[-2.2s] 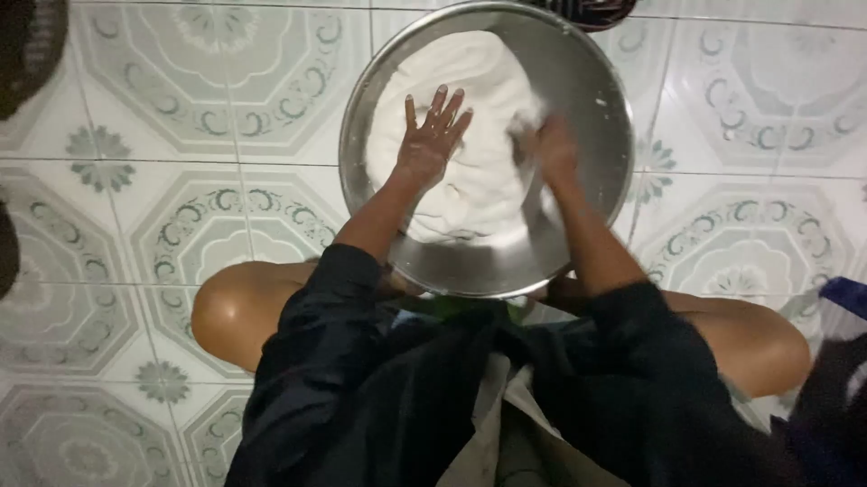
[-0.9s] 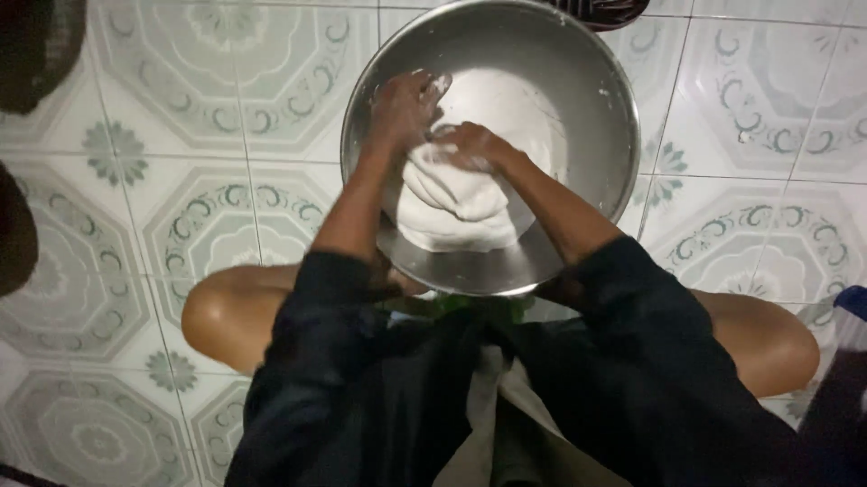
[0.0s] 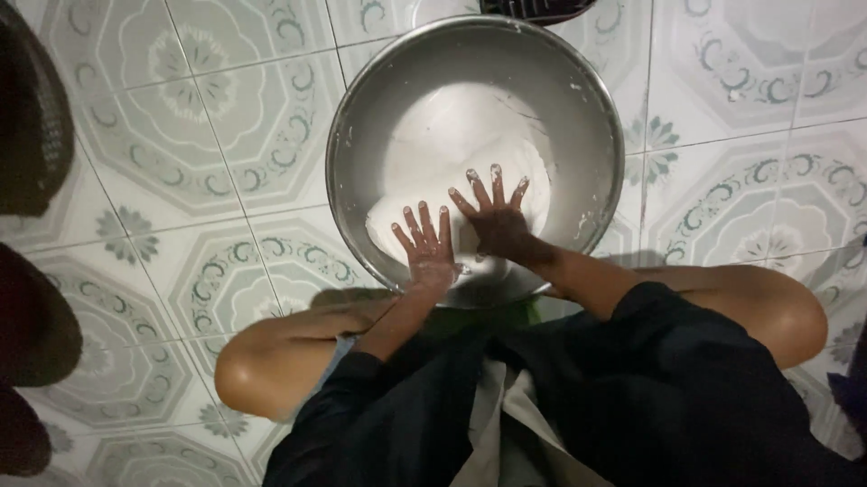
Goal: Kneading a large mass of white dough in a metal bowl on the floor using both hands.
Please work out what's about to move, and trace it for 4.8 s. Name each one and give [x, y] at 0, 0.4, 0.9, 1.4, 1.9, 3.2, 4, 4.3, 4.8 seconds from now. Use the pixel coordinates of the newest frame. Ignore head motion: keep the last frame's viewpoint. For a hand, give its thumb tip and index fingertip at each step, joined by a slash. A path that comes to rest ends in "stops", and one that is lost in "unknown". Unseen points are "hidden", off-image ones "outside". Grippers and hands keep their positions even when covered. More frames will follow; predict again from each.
white dough: [458, 216] [459, 209] [459, 202] [431, 165] [420, 163] [463, 246] [453, 204] [450, 211] [445, 196]
left hand: [462, 262]/[443, 212] [443, 240]/[441, 194] [432, 231]/[398, 188] [377, 144]/[418, 89] [426, 116]/[425, 81] [450, 207]/[432, 193] [442, 224]/[435, 180] [434, 229]/[436, 175] [423, 225]/[404, 169]
right hand: [483, 257]/[452, 194] [472, 221]/[450, 179] [504, 195]/[480, 129] [463, 197]/[503, 151] [428, 66]/[451, 61] [465, 294]/[446, 258] [468, 222]/[443, 168] [469, 231]/[449, 174] [478, 193]/[478, 129]

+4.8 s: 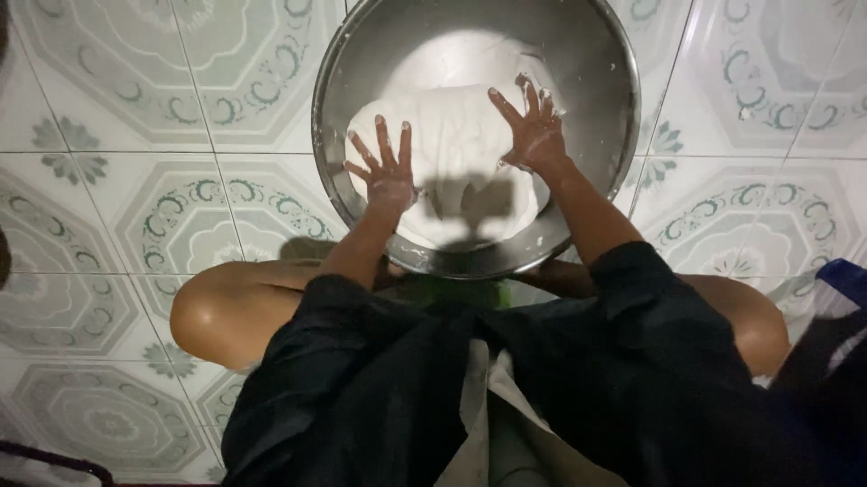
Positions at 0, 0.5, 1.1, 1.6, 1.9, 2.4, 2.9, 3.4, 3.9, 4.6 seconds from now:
white dough: [444, 162] [443, 125] [438, 131] [413, 156] [432, 202] [443, 223] [442, 174] [442, 175] [429, 137] [422, 128]
left hand: [413, 189]/[405, 124] [413, 94]/[421, 39] [489, 47]/[505, 1] [471, 177]/[465, 139] [412, 117]/[395, 107] [451, 270]/[434, 206] [432, 193]/[431, 143] [416, 203]/[384, 145] [410, 159]/[371, 101] [420, 91]/[420, 48]
right hand: [481, 165]/[495, 94] [486, 184]/[514, 169] [456, 79]/[479, 58] [400, 19]/[411, 57] [389, 155]/[406, 141] [478, 253]/[449, 197] [451, 172]/[439, 135] [508, 190]/[482, 110] [460, 141]/[495, 67] [447, 21]/[458, 27]

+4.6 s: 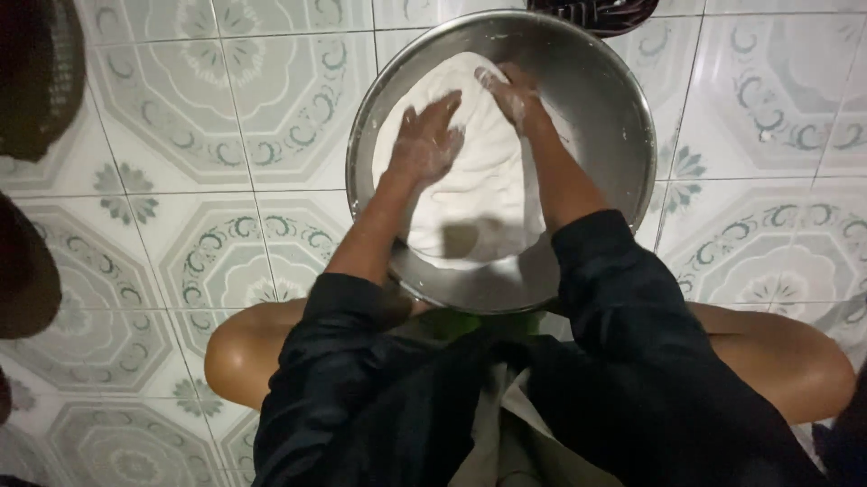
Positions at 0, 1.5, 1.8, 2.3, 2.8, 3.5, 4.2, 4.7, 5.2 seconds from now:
white dough: [458, 162] [486, 255] [477, 220] [475, 202] [472, 187] [464, 168] [469, 176] [466, 225] [487, 254]
left hand: [457, 129]/[457, 92] [494, 307]/[466, 239] [468, 254]/[460, 203] [464, 201]/[467, 154] [457, 200]/[418, 163] [457, 158]/[484, 108] [473, 100]/[464, 103] [428, 190]/[421, 184] [491, 307]/[469, 243]
right hand: [479, 69]/[487, 75] [516, 286]/[491, 223] [502, 242]/[468, 201] [463, 224]/[484, 166] [494, 184]/[508, 122] [521, 143]/[547, 127] [489, 132]/[497, 113] [417, 180]/[437, 177] [506, 288]/[486, 243]

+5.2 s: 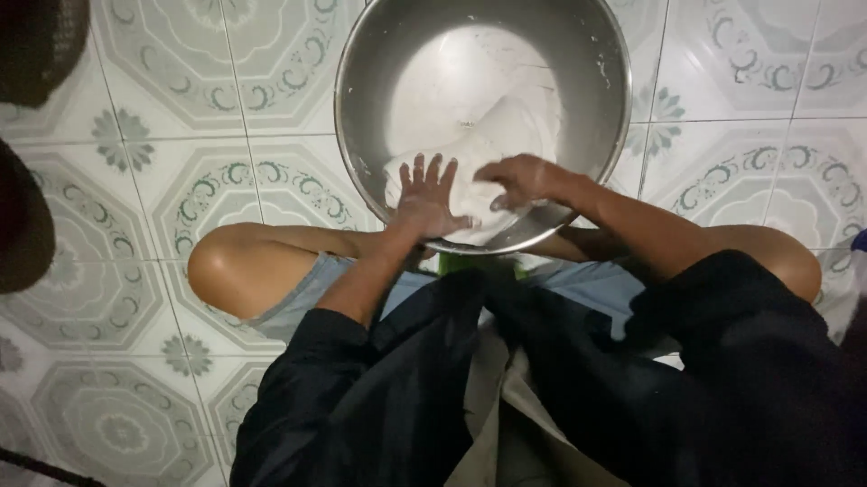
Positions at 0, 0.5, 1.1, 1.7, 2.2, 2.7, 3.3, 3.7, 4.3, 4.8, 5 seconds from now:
white dough: [471, 176] [463, 144] [455, 128] [446, 83] [449, 83] [445, 94] [445, 145] [469, 169] [461, 136] [454, 118] [456, 118]
left hand: [475, 222]/[454, 164] [453, 191]/[450, 133] [407, 146]/[421, 83] [383, 60]/[413, 9] [448, 55]/[482, 19] [474, 8]/[455, 23] [433, 92]/[430, 109] [460, 157]/[439, 136] [455, 183]/[442, 124] [427, 130]/[444, 79] [433, 144]/[396, 84]
right hand: [489, 211]/[471, 171] [475, 166]/[449, 117] [494, 144]/[485, 72] [494, 96]/[503, 30] outside [465, 67]/[470, 42] [398, 94]/[410, 101] [480, 223]/[457, 192] [473, 164]/[454, 117] [445, 130]/[463, 75] [507, 124]/[501, 52]

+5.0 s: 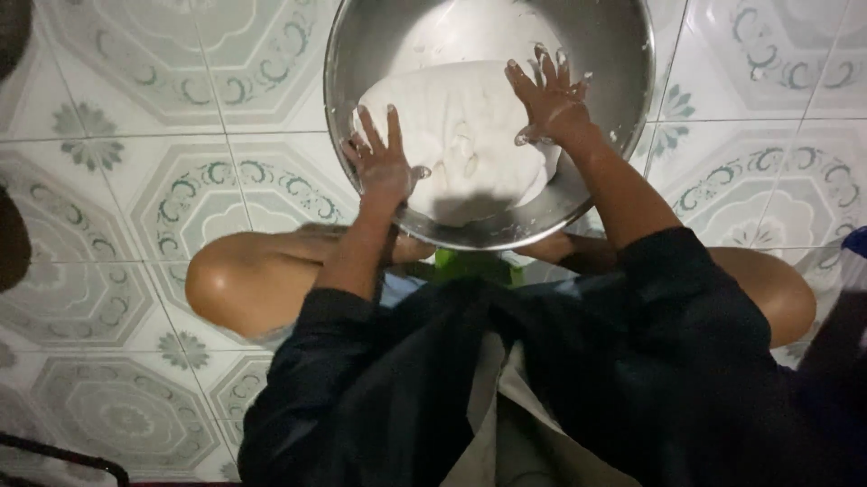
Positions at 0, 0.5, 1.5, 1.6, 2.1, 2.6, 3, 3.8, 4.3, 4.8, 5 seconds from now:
white dough: [457, 138] [451, 87] [446, 96] [449, 110] [448, 166] [468, 195] [458, 153] [447, 134] [440, 94] [451, 114] [444, 107]
left hand: [432, 166]/[391, 101] [384, 74]/[414, 19] [493, 11]/[464, 18] [493, 57]/[473, 50] [451, 118]/[444, 123] [466, 241]/[445, 180] [450, 187]/[443, 126] [427, 180]/[389, 135] [398, 106]/[409, 52] [440, 101]/[448, 65] [431, 88]/[437, 69]
right hand: [511, 144]/[508, 63] [491, 93]/[523, 28] [476, 76]/[485, 67] outside/[502, 20] [413, 121]/[426, 119] [495, 229]/[470, 166] [484, 166]/[457, 120] [447, 145]/[460, 66] [465, 97]/[507, 18] [508, 58]/[532, 63] outside

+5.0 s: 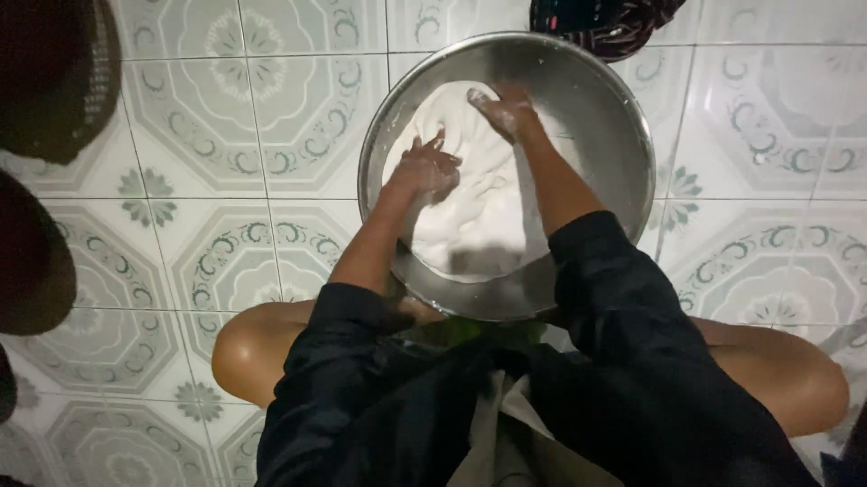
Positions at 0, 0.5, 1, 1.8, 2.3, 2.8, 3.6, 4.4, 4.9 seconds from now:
white dough: [463, 183] [464, 194] [475, 237] [490, 231] [476, 209] [470, 202] [466, 169] [450, 188] [449, 242]
left hand: [452, 168]/[457, 152] [465, 124]/[454, 127] [454, 186]/[447, 185] [472, 278]/[460, 225] [449, 230]/[454, 181] [440, 231]/[417, 186] [443, 165]/[441, 122] [481, 168]/[475, 156] [426, 166]/[429, 163]
right hand: [470, 93]/[489, 87] [456, 151]/[472, 154] [422, 206]/[428, 194] [492, 268]/[463, 211] [473, 207]/[468, 169] [498, 192]/[504, 129] [497, 104]/[522, 96] [450, 73]/[462, 97] [431, 238]/[425, 212]

